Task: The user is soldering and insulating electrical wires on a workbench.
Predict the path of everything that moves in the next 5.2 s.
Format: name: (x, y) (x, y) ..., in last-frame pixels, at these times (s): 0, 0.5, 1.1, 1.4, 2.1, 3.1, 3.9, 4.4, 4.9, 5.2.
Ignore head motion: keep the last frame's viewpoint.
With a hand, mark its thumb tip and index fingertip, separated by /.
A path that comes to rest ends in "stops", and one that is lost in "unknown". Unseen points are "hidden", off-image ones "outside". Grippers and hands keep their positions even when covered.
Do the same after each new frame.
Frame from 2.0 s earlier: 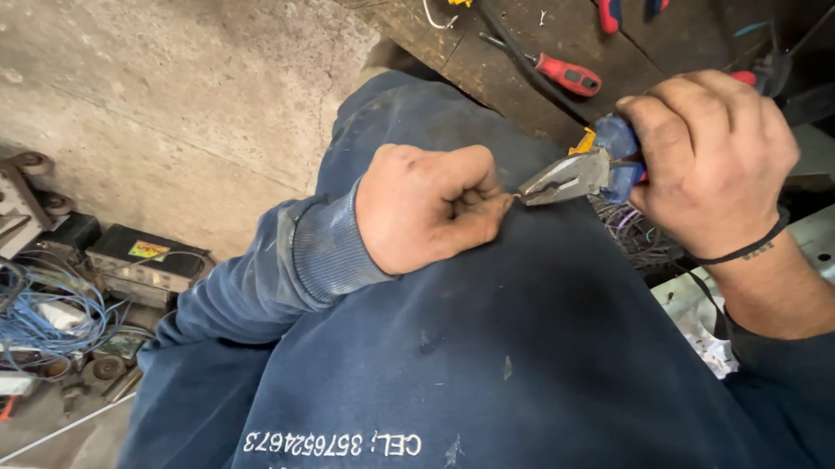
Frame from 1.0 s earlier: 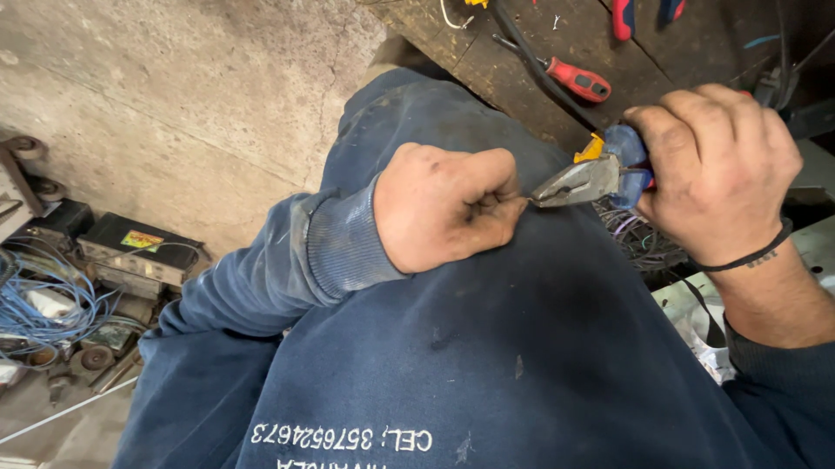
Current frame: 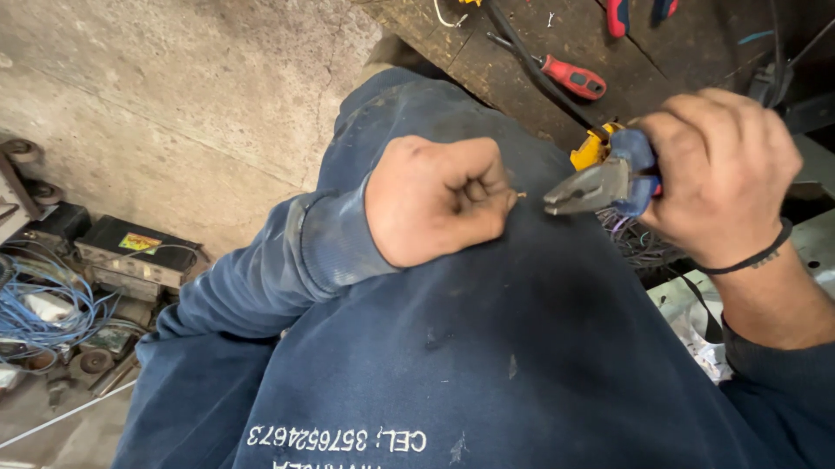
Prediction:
blue and red combination pliers: (631, 179) (626, 167) (633, 168) (632, 168) (631, 162) (638, 162) (705, 34) (730, 34) (703, 23) (703, 23)
small brass wire terminal: (519, 194) (520, 190) (525, 186) (526, 186) (524, 184) (530, 185) (531, 167) (511, 113) (479, 39) (473, 40)
thin red wire: hidden hidden hidden hidden hidden hidden hidden outside (477, 25) (466, 27)
left hand: (505, 206)/(488, 199) (505, 198)/(482, 200) (511, 192)/(495, 201) (512, 191)/(494, 201) (510, 185)/(503, 195) (512, 200)/(505, 200) (515, 176)/(513, 181) (500, 119)/(507, 123) (467, 53)/(486, 50) (461, 45)/(478, 42)
right hand: (620, 153)/(645, 122) (647, 147)/(657, 125) (647, 145)/(673, 126) (629, 150)/(668, 124) (629, 142)/(668, 118) (651, 132)/(675, 109) (686, 90)/(731, 51) (726, 77)/(750, 45) (485, 9)/(481, 8) (473, 6)/(471, 12)

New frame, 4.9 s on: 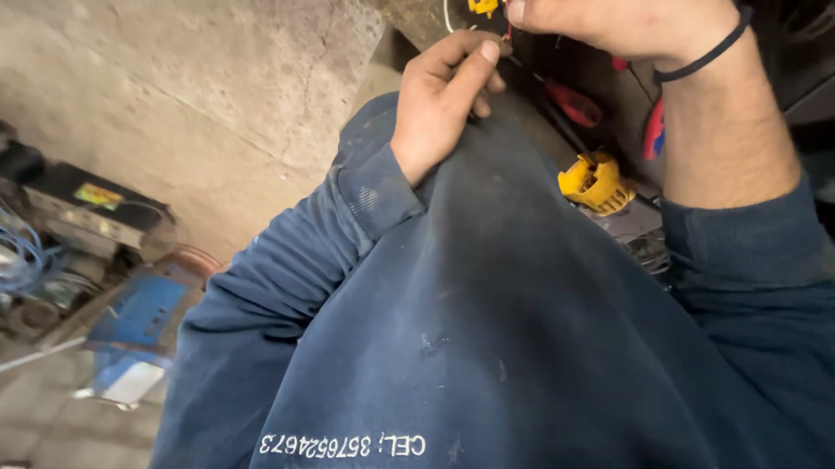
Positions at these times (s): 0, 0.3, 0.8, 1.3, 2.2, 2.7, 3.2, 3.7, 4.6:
blue and red combination pliers: (656, 128) (656, 128) (656, 128) (656, 128) (656, 128) (656, 128) (656, 128) (656, 128) (577, 66)
small brass wire terminal: (504, 38) (497, 37) (490, 18) (492, 24) (488, 31) hidden hidden hidden (497, 31)
thin red wire: (509, 22) (497, 23) (495, 3) (499, 9) (493, 24) (497, 18) (501, 12) (506, 5) (502, 16)
left hand: (490, 50)/(507, 50) (485, 40)/(501, 40) (475, 31)/(496, 26) (480, 33)/(497, 34) (480, 38)/(491, 43) (478, 38)/(494, 48) (487, 39)/(494, 41) (491, 23)/(502, 20) (484, 39)/(497, 39)
right hand: (517, 8)/(513, 6) (505, 3)/(501, 9) outside outside (520, 6)/(507, 19) unknown

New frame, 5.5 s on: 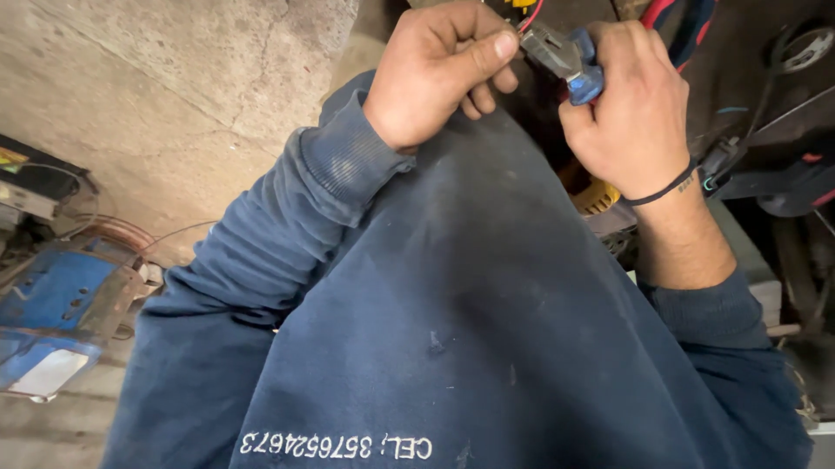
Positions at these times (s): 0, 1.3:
blue and red combination pliers: (583, 76) (606, 90)
right hand: (584, 94)/(591, 48) (588, 108)/(601, 73)

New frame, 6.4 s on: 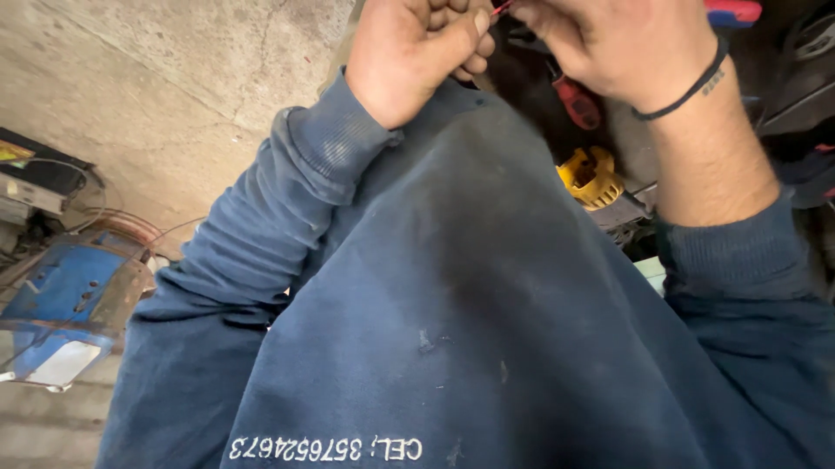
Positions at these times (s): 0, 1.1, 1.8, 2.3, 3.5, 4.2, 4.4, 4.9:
blue and red combination pliers: (728, 13) (610, 66) (549, 88) (553, 86) (552, 81) (555, 80) (552, 80) (547, 76)
small brass wire terminal: (493, 14) outside outside outside outside outside outside outside
thin red wire: (504, 7) outside outside outside outside stops
left hand: (482, 19)/(487, 22) (467, 6)/outside (488, 14)/outside (488, 16)/outside (487, 1)/outside outside/(476, 1) stops

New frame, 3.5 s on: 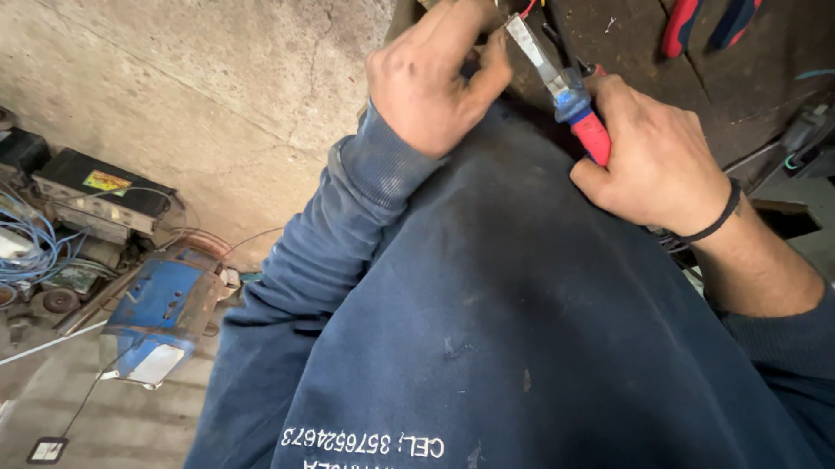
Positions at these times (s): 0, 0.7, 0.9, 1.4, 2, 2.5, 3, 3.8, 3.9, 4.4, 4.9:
small brass wire terminal: (506, 23) (508, 21) (510, 22) (503, 20) (513, 33) (517, 40) (514, 39) (518, 39) (519, 37) (505, 33) (511, 32)
thin red wire: (528, 8) (529, 6) (529, 7) (526, 3) (528, 15) (533, 21) (534, 24) (534, 23) (537, 19) (531, 14) (535, 10)
left hand: (500, 34)/(493, 13) (493, 31)/(490, 33) (496, 31)/(493, 33) (493, 30)/(493, 38) (498, 36)/(501, 44) (498, 40)/(507, 57) (494, 41)/(506, 65) (507, 45)/(506, 58) (507, 46)/(505, 59) (499, 46)/(489, 47) (503, 48)/(497, 44)
right hand: (589, 154)/(593, 93) (583, 160)/(587, 80) (579, 156)/(586, 73) (571, 139)/(583, 68) (571, 142)/(577, 69) (569, 129)/(571, 65) (561, 125)/(567, 66) (565, 138)/(565, 74) (565, 138)/(564, 73) (568, 135)/(566, 69) (575, 128)/(574, 73)

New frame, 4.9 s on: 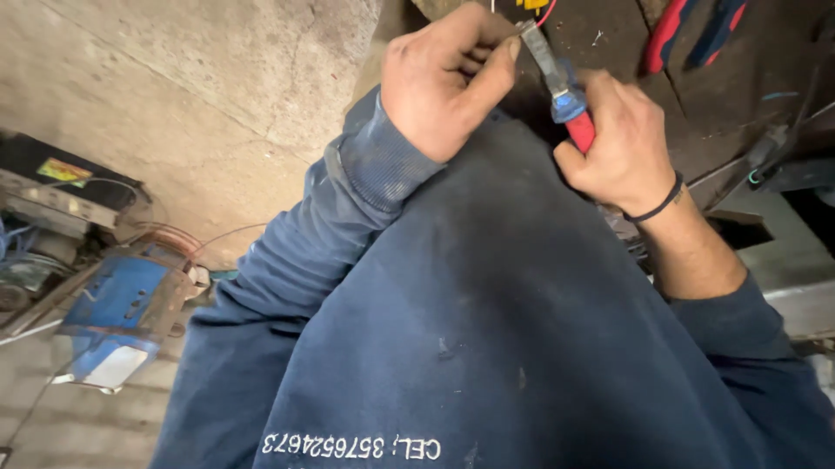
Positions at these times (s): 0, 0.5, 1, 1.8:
blue and red combination pliers: (568, 103) (578, 98) (579, 98) (600, 93)
small brass wire terminal: (522, 33) (540, 29) (540, 33) (532, 28)
left hand: (513, 48)/(507, 44) (519, 36)/(534, 38) (522, 39)/(534, 54) (514, 39)/(521, 45)
right hand: (570, 134)/(572, 81) (566, 135)/(568, 64) (564, 131)/(567, 76) (590, 138)/(590, 80)

